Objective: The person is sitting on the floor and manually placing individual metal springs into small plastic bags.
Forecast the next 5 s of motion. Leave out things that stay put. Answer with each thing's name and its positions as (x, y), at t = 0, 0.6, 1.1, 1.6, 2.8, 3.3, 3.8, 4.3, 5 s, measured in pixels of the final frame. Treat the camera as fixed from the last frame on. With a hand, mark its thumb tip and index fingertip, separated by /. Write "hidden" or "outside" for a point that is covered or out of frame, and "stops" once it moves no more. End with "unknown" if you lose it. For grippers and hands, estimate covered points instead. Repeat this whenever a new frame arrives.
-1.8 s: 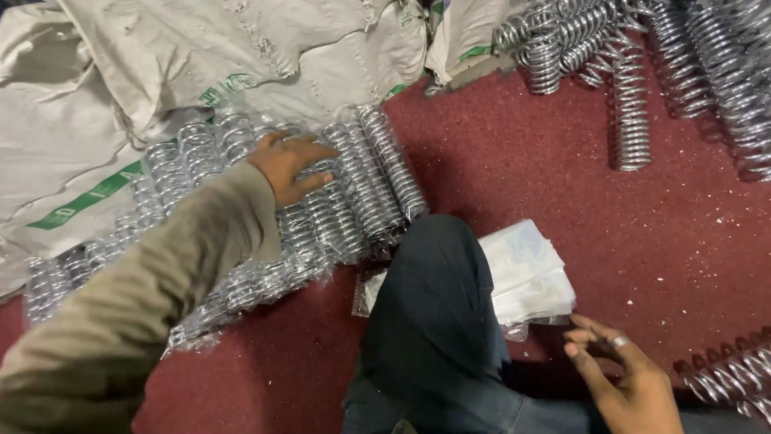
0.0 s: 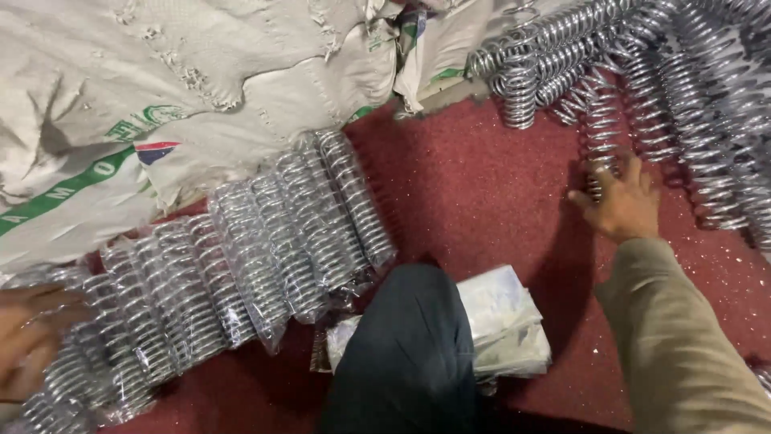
chrome coil spring: (601, 135) (608, 372) (584, 422) outside stops
small clear plastic bag: hidden (495, 295) (479, 287) outside outside outside (592, 418) (610, 426) outside
left hand: (108, 332)/(141, 312) (480, 288)/(469, 267) (459, 254)/(458, 246) outside (583, 401)/(577, 402) (579, 401)/(578, 416) (551, 392)/(551, 400) (570, 398)/(561, 397) outside
right hand: (569, 198)/(586, 172) (562, 395)/(586, 374) (543, 427)/(563, 402) outside (622, 427)/(603, 430) outside outside outside outside

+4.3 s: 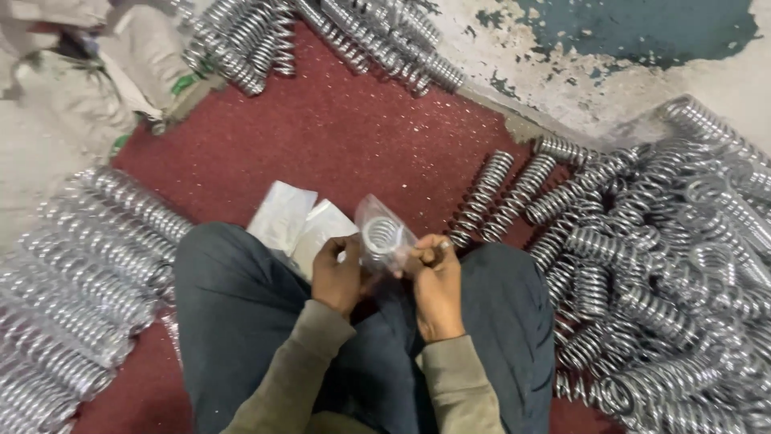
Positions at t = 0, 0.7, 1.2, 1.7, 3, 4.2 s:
small clear plastic bag: (384, 239) (377, 265) (400, 342) (380, 294) (403, 292) (389, 241)
left hand: (356, 240)/(363, 248) (336, 241)/(353, 243) (341, 263)/(385, 277) (349, 238)/(354, 246) (360, 266)/(378, 274) (352, 273)/(343, 260)
right hand: (402, 256)/(417, 245) (404, 242)/(408, 240) (405, 290)/(411, 279) (396, 238)/(401, 228) (397, 237)/(400, 227) (387, 266)/(398, 243)

